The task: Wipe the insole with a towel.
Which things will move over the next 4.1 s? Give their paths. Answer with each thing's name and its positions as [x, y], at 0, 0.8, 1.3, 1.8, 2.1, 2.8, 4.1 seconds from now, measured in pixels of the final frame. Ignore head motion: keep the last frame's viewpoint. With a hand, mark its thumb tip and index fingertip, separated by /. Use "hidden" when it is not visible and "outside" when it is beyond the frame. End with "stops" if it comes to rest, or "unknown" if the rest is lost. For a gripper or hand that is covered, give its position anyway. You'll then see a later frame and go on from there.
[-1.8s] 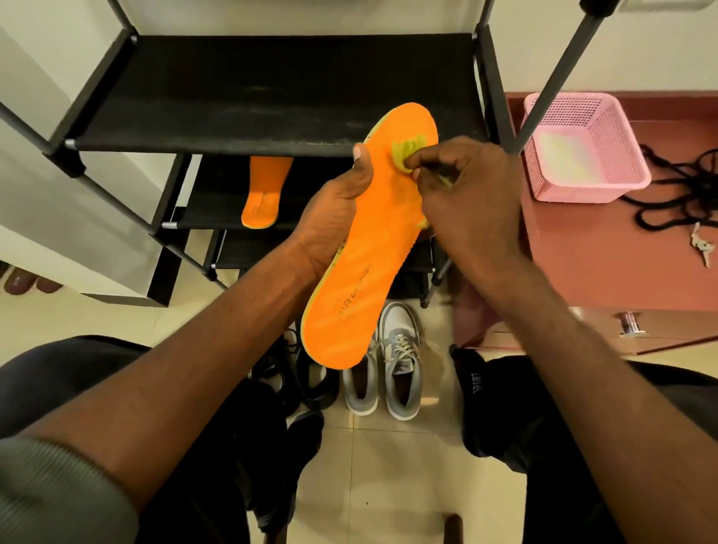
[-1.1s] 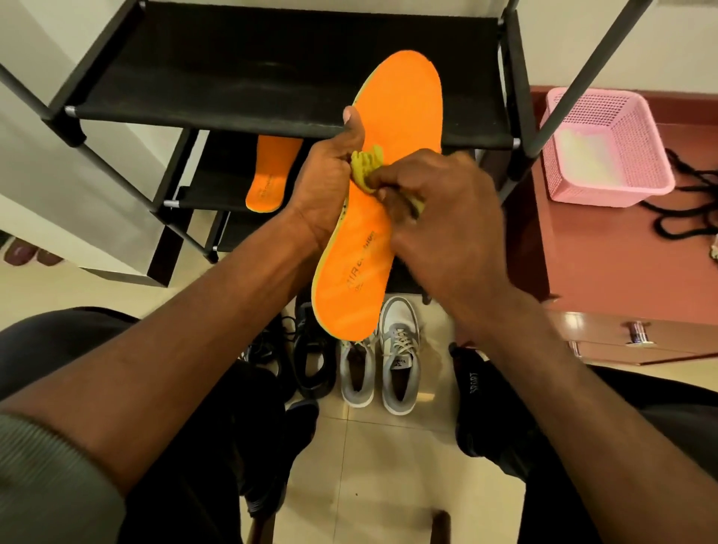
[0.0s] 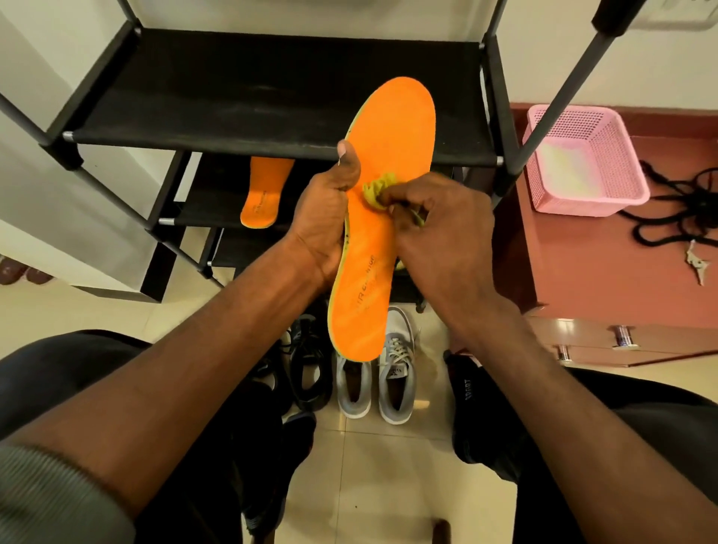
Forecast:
orange insole: [378, 219] [380, 259] [375, 232] [366, 230] [379, 241] [374, 233] [394, 184]
yellow-green towel: [380, 191] [406, 181] [402, 183] [451, 171] [444, 176] [419, 197] [418, 160]
left hand: [350, 144]/[390, 162] [408, 177]/[430, 195] [358, 156]/[392, 182] [394, 157]/[389, 105] [389, 169]/[417, 167] [403, 162]/[406, 174] [373, 130]/[423, 153]
right hand: [397, 203]/[382, 187] [434, 194]/[410, 183] [458, 190]/[436, 171] [451, 172]/[450, 150] [452, 172]/[448, 154] [436, 173]/[440, 162] [416, 166]/[414, 154]

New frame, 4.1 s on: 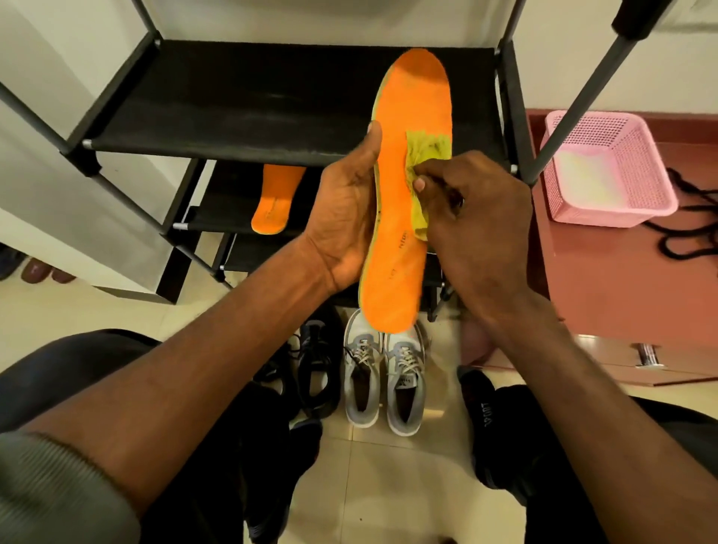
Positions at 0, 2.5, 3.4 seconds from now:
orange insole: [402, 193] [411, 190] [380, 239]
yellow-green towel: [426, 168] [380, 202] [416, 155]
left hand: [381, 138]/[432, 161] [388, 156]/[409, 198] [369, 156]/[410, 177]
right hand: [424, 175]/[423, 163] [389, 225]/[379, 206] [373, 215]/[410, 165]

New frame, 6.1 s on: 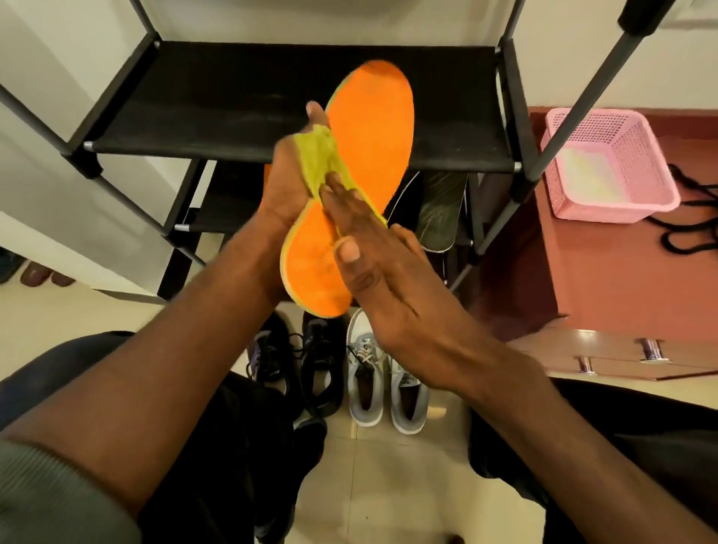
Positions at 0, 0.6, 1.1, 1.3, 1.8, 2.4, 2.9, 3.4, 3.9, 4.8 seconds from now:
orange insole: [352, 188] [388, 235] [358, 198] [354, 188] [353, 180] [373, 149] [384, 137] [382, 125] [340, 118] [367, 137]
yellow-green towel: [323, 163] [448, 95] [339, 202] [346, 220] [346, 201] [368, 191] [398, 147] [389, 143] [322, 188] [379, 136]
left hand: [320, 109]/[347, 151] [378, 135]/[423, 161] [352, 134]/[381, 158] [342, 127]/[369, 151] [353, 122]/[378, 153] [349, 128]/[398, 154] [349, 138]/[405, 158] [344, 125]/[401, 145] [258, 90]/[354, 117] [354, 141]/[402, 153]
right hand: [343, 242]/[332, 185] [440, 144]/[440, 106] [357, 240]/[352, 211] [398, 212]/[390, 192] [328, 246]/[350, 197] [400, 220]/[382, 199] [359, 190]/[375, 141] [361, 176]/[376, 130] [335, 215]/[321, 169] [366, 148]/[361, 123]

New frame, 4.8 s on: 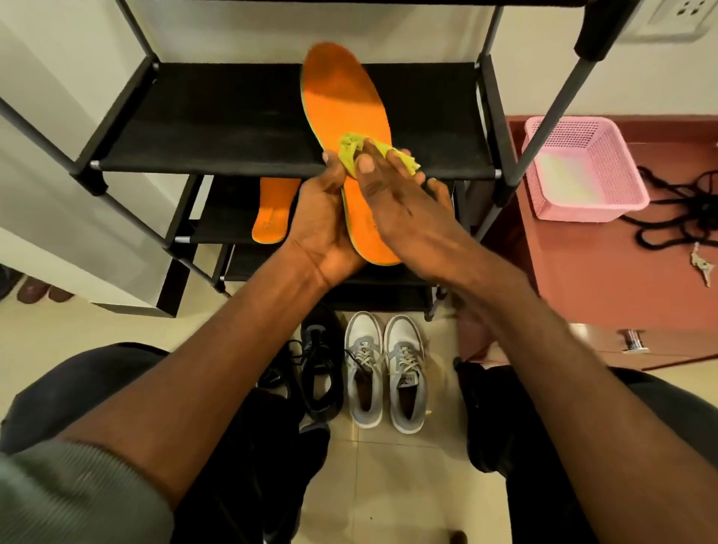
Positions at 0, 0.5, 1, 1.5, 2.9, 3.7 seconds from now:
orange insole: [359, 151] [374, 136] [323, 153] [371, 136] [331, 140] [355, 179]
yellow-green towel: [370, 151] [376, 120] [330, 185] [371, 125] [312, 182] [344, 159]
left hand: [347, 156]/[392, 165] [363, 153]/[401, 154] [312, 147]/[376, 159] [360, 149]/[399, 156] [290, 123]/[338, 136] [324, 156]/[357, 164]
right hand: [359, 163]/[353, 140] [388, 129]/[368, 132] [318, 222]/[322, 179] [396, 139]/[356, 142] [322, 232]/[309, 183] [362, 191]/[345, 157]

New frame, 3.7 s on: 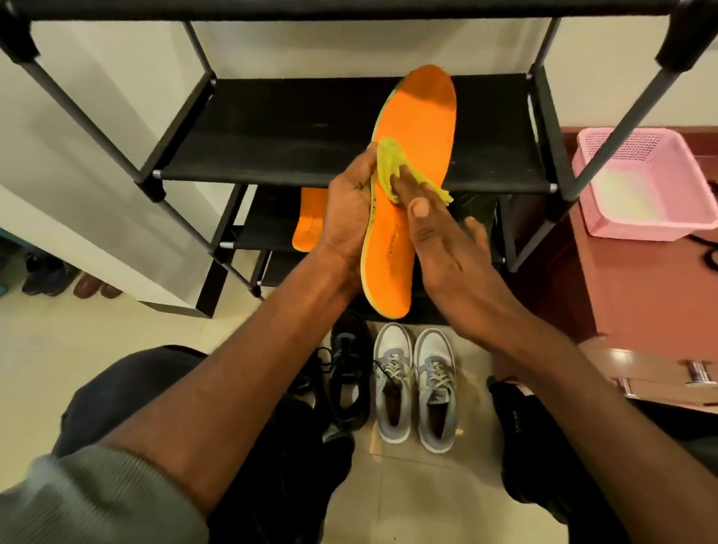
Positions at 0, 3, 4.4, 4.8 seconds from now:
orange insole: [404, 191] [400, 173] [404, 187] [420, 230]
yellow-green towel: [398, 170] [382, 185] [396, 179] [445, 152]
left hand: [373, 167]/[407, 176] [380, 134]/[411, 159] [360, 142]/[421, 158] [398, 162]/[446, 179]
right hand: [417, 204]/[397, 169] [395, 263]/[386, 192] [408, 209]/[394, 176] [443, 192]/[439, 149]

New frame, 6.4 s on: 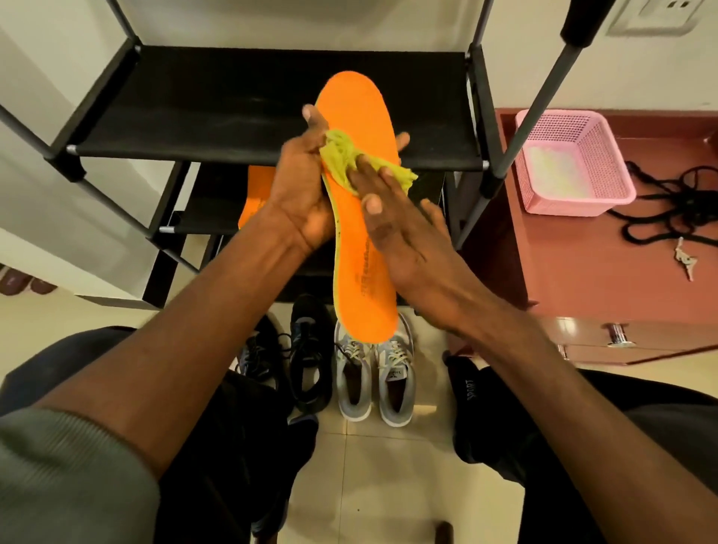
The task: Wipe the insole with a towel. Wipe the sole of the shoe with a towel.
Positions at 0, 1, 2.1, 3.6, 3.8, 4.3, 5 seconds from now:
orange insole: [361, 207] [291, 164] [283, 283] [310, 190] stops
yellow-green towel: [353, 160] [263, 245] [350, 314] [387, 241] [406, 240] [420, 242] [425, 304]
dark olive insole: hidden [360, 198] [360, 198] [360, 198] [360, 198] [353, 193] [391, 296]
left hand: [319, 115]/[369, 139] [264, 178]/[284, 174] [273, 278]/[279, 281] [303, 208]/[295, 215] [370, 219]/[351, 206] [357, 226]/[326, 184] [352, 242]/[344, 249]
right hand: [369, 202]/[356, 160] [308, 256]/[291, 252] [310, 292]/[316, 293] [387, 227]/[374, 211] [409, 224]/[396, 210] [424, 220]/[414, 209] [385, 256]/[388, 269]

